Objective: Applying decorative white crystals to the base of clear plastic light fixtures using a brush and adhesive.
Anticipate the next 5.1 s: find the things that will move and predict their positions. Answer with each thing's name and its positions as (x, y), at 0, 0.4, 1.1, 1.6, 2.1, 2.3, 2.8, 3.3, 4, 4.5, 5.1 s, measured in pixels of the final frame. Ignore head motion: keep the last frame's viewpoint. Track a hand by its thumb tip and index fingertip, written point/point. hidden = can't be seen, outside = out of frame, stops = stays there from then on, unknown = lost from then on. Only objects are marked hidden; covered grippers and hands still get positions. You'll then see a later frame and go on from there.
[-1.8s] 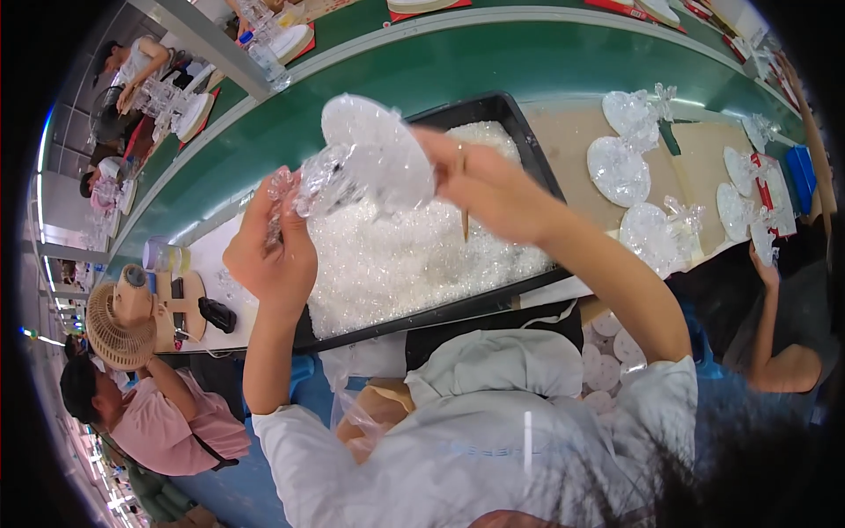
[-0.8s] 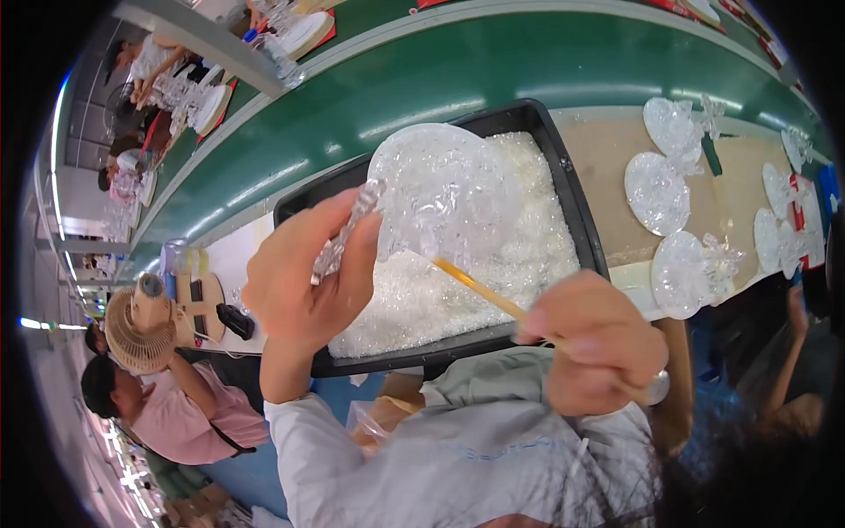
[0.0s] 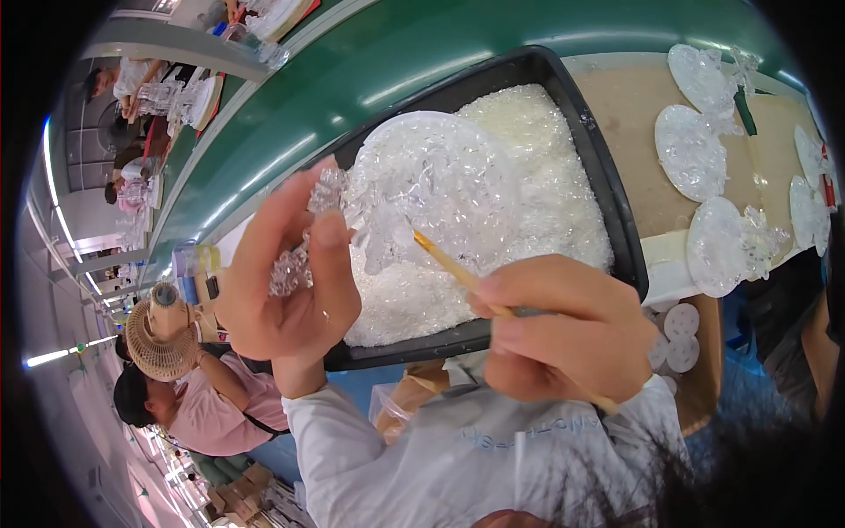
clear plastic ornament with round white base: (409, 201) (414, 209) (396, 220) (395, 224) (394, 222) (393, 221) (388, 220) (381, 227) (382, 207) (388, 205) (386, 200)
small wooden brush with gold ferrule: (508, 317) (516, 287) (517, 311) (516, 309) (499, 311) (484, 325) (485, 326) (481, 344) (508, 334) (523, 327) (535, 320)
left hand: (322, 208)/(294, 178) (338, 184)/(329, 146) (347, 213)/(340, 180) (346, 220)/(351, 186) (344, 208)/(345, 168) (344, 208)/(341, 164) (342, 203)/(336, 155) (329, 179)/(320, 132) (303, 165)/(304, 120) (279, 170)/(281, 130) (263, 188)/(265, 137)
right hand: (492, 328)/(502, 317) (516, 298)/(521, 281) (527, 341)/(528, 318) (514, 361)/(531, 325) (481, 360)/(499, 322) (473, 352)/(488, 325) (471, 376)/(471, 340) (478, 370)/(488, 362) (491, 373)/(520, 364) (505, 370)/(540, 360) (520, 364)/(550, 343)

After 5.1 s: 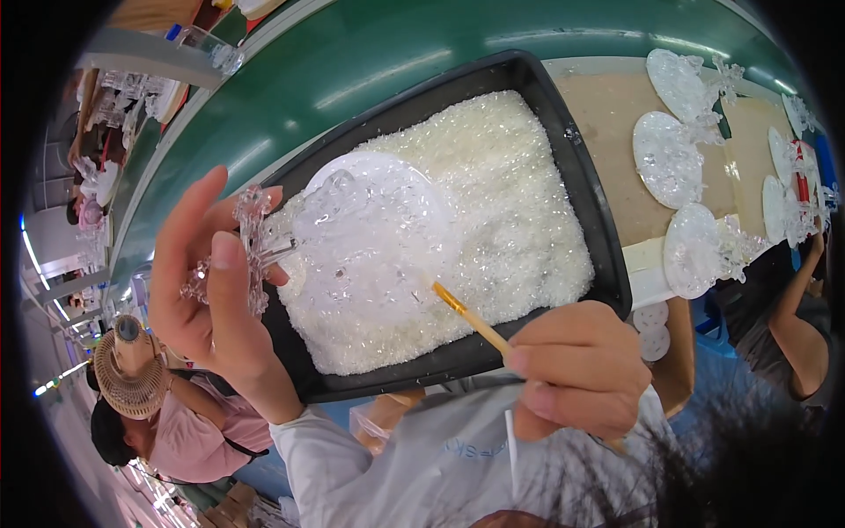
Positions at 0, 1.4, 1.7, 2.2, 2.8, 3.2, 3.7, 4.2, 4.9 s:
clear plastic ornament with round white base: (350, 238) (341, 250) (342, 249) (345, 247) (342, 265) (342, 273) (345, 290) (344, 293) (355, 299)
small wooden brush with gold ferrule: (522, 362) (509, 364) (518, 357) (531, 350) (541, 353) (538, 350) (542, 348) (538, 353) (526, 348)
left hand: (212, 237)/(209, 172) (230, 284)/(215, 223) (218, 278)/(218, 212) (209, 290)/(203, 215) (227, 339)/(217, 249) (249, 361)/(230, 286) (259, 396)/(246, 312) (265, 399)/(251, 319) (298, 410)/(274, 339)
right hand: (509, 407)/(539, 384) (499, 409)/(524, 388) (505, 409)/(535, 385) (518, 406)/(549, 375) (528, 403)/(562, 381) (528, 402)/(573, 382) (533, 394)/(570, 373) (523, 386)/(560, 378) (521, 381)/(554, 377)

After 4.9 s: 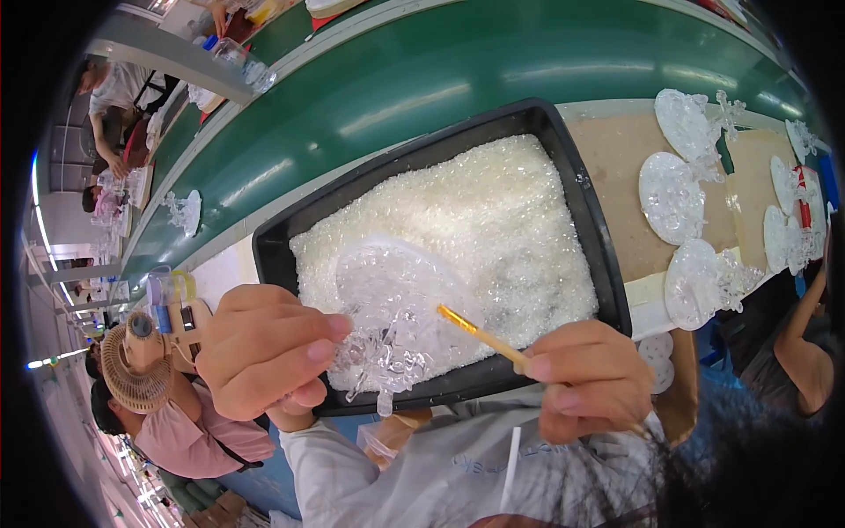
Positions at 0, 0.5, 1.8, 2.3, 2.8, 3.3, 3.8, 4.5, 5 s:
clear plastic ornament with round white base: (391, 317) (389, 328) (386, 293) (390, 296) (391, 291) (381, 294) (378, 299) (386, 286) (391, 287)
small wooden brush with gold ferrule: (535, 368) (525, 364) (485, 353) (486, 354) (488, 361) (522, 341) (528, 356) (492, 363) (499, 361)
left hand: (331, 412)/(315, 346) (355, 424)/(344, 363) (318, 263)/(322, 217) (332, 282)/(332, 232) (318, 280)/(319, 235) (299, 303)/(304, 256) (295, 301)/(300, 250) (307, 284)/(318, 237) (313, 283)/(327, 240)
right hand: (529, 398)/(559, 393) (527, 388)/(544, 385) (492, 367)/(499, 366) (495, 357)/(490, 358) (479, 384)/(491, 371) (525, 348)/(529, 343) (529, 369)/(542, 366) (478, 398)/(514, 381) (504, 385)/(519, 386)

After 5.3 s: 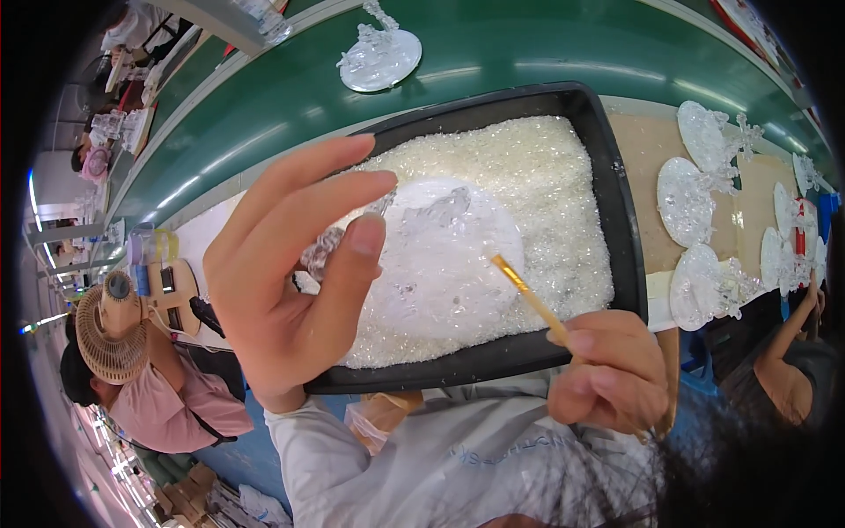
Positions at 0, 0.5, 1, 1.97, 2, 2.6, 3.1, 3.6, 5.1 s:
clear plastic ornament with round white base: (430, 251) (439, 251) (438, 251) (439, 240) (435, 235) (488, 29) stops
small wooden brush with gold ferrule: (568, 341) (556, 392) (555, 353) (524, 372) (537, 367) (635, 342) (690, 349) (583, 224) (362, 237)
clear plastic ornament with round white base: (380, 57) (380, 57) (380, 57) (380, 57) (380, 57) (380, 57) outside (356, 237) (320, 265)
left hand: (354, 218)/(372, 176) (407, 221)/(352, 242) (408, 221)/(340, 235) (396, 214)/(340, 232) (394, 203)/(339, 223) outside outside (304, 201)/(316, 197) (376, 375)/(367, 359)
right hand: (560, 372)/(597, 370) (559, 443)/(597, 420) (556, 394)/(586, 372) (532, 380)/(551, 379) (543, 380)/(564, 377) (624, 336)/(638, 330) (713, 363)/(686, 324) (538, 275)/(539, 277) (408, 246)/(395, 228)

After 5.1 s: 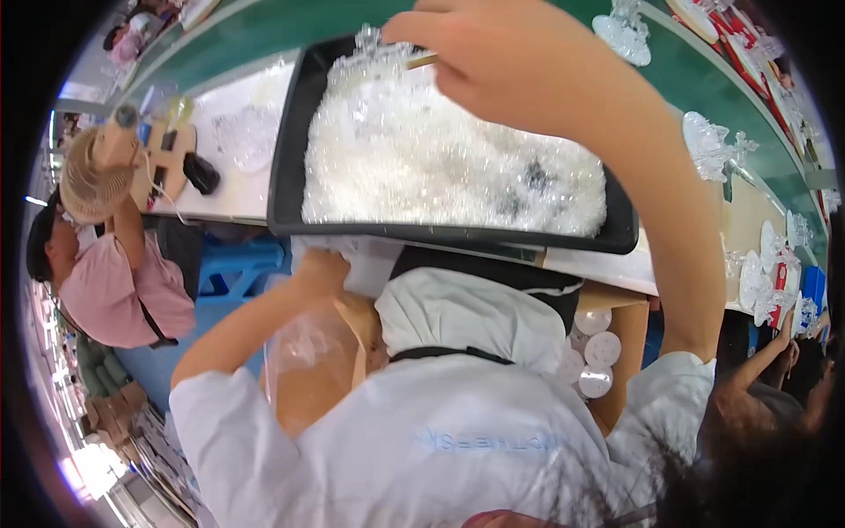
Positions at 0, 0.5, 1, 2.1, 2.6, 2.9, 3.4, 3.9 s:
small wooden brush with gold ferrule: (429, 59) (512, 76) (572, 96) (581, 113) (600, 164) (576, 157) (564, 152) (561, 152)
clear plastic ornament with round white base: (376, 77) (485, 110) (492, 135) (495, 142) (482, 122) (457, 107) (431, 108) (418, 103)
left hand: (342, 289)/(338, 271) (350, 154)/(343, 108) (424, 134)/(446, 83) (465, 96)/(505, 96) (441, 40)/(479, 52) (397, 26)/(458, 30) (369, 39)/(413, 22) (387, 58)/(418, 23)
right hand: (465, 76)/(456, 66) (496, 57)/(486, 44) (549, 100)/(541, 90) (546, 117)/(543, 111) (557, 155)/(561, 137) (535, 121)/(546, 98) (523, 129)/(527, 101) (520, 129)/(525, 98)

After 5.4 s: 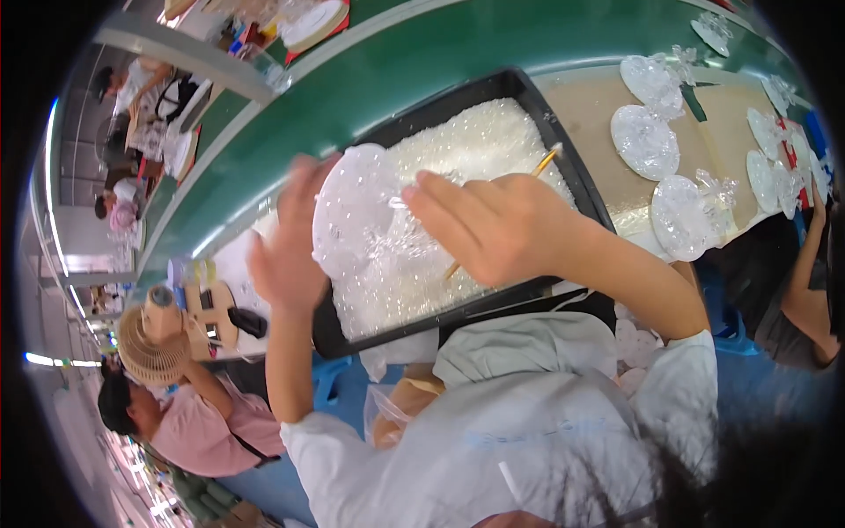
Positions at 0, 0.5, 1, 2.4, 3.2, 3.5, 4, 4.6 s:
small wooden brush with gold ferrule: (502, 213) hidden hidden (454, 292) (460, 299) (449, 296) (454, 316) (463, 303)
clear plastic ornament with round white base: (372, 215) (403, 185) (405, 197) (403, 192) (396, 212) (424, 225) (409, 214) (390, 202)
left hand: (285, 237)/(314, 178) (397, 186)/(395, 133) (368, 150)/(362, 115) (342, 176)/(326, 145) (336, 164)/(337, 138) (347, 180)/(350, 162) (334, 175)/(337, 151) (318, 184)/(327, 153)
right hand: (450, 224)/(418, 199) (407, 159)/(410, 140) (513, 109)/(509, 138) (444, 296)/(435, 281) (459, 335)/(466, 307) (445, 320)/(451, 292) (446, 300)/(429, 294) (462, 314)/(458, 303)

